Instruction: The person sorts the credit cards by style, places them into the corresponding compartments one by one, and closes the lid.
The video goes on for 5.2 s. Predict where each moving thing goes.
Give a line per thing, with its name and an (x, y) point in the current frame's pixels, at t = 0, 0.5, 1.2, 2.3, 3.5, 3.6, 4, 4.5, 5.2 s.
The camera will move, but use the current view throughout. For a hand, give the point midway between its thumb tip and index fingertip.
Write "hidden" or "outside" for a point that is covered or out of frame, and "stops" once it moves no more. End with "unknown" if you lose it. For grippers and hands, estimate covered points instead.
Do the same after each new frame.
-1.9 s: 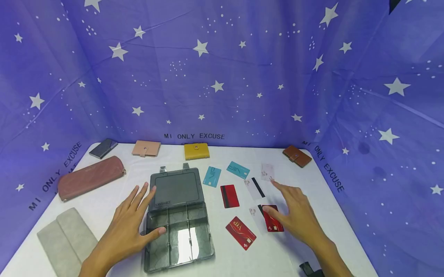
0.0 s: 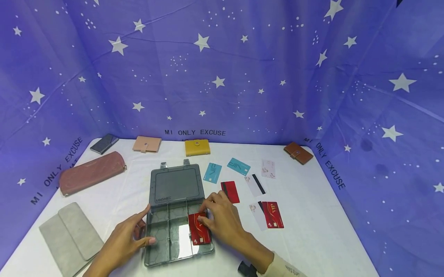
red VIP card: (199, 229) (201, 239) (201, 239) (201, 239) hidden hidden hidden hidden hidden
red card with black stripe: (230, 192) (230, 192) (228, 196) (197, 226) (202, 241) stops
teal VIP card: (212, 172) (212, 172) (212, 172) (212, 172) (212, 173) (212, 173) (214, 177) (201, 194) (179, 222)
right hand: (208, 216) (224, 196) (236, 193) (207, 214) (225, 170) (225, 171) (228, 169) (216, 183) (192, 211)

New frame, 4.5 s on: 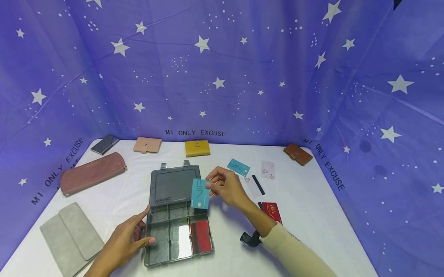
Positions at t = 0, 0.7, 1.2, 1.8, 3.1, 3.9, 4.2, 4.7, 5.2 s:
teal VIP card: (201, 194) (179, 221) (180, 240) (181, 245) (181, 245) (181, 245) hidden hidden hidden
teal VIP card: (239, 167) (239, 167) (239, 167) hidden (204, 193) (179, 231) (181, 241) stops
right hand: (216, 183) (192, 211) (191, 226) (233, 168) (214, 184) (190, 221) (192, 225) (244, 183) (263, 183)

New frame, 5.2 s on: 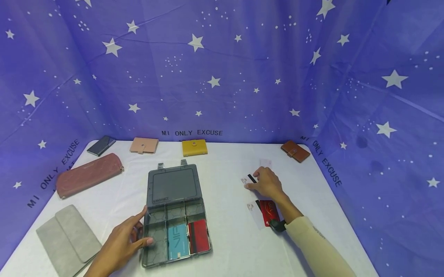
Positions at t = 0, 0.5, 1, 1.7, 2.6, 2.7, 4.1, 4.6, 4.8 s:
pale pink card with black stripe: (250, 182) (231, 189) (189, 206) (157, 245) (156, 248) (156, 248) (156, 248) (156, 248) hidden
pale pink floral card: (265, 163) (265, 163) (265, 163) (265, 163) (265, 163) (265, 163) (185, 214) (156, 229) (156, 245)
right hand: (260, 181) (241, 181) (202, 197) (170, 231) (251, 168) (266, 164) (199, 201) (169, 219) (169, 230)

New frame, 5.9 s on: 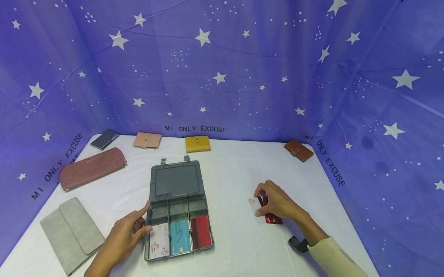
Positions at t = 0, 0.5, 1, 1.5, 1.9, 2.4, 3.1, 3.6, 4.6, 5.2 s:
pale pink card with black stripe: (257, 209) (237, 204) (201, 213) (171, 225) (163, 231) (164, 239) stops
red VIP card: (273, 217) (273, 217) (273, 217) (273, 217) (273, 217) (273, 217) (273, 211) (255, 211) (202, 233) (204, 225)
gray plastic compartment box with lid: (178, 204) (178, 204) (178, 204) (178, 204) (178, 204) (178, 204) (178, 204) (178, 204) (178, 204) (187, 205)
right hand: (265, 206) (242, 195) (212, 201) (183, 212) (172, 218) (186, 217) (276, 203) (265, 201) (212, 217) (215, 173)

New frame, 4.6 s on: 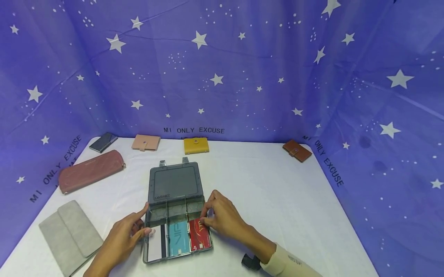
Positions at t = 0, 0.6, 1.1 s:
left hand: (160, 217) (160, 215) (150, 198)
right hand: (210, 218) (213, 174) (223, 169)

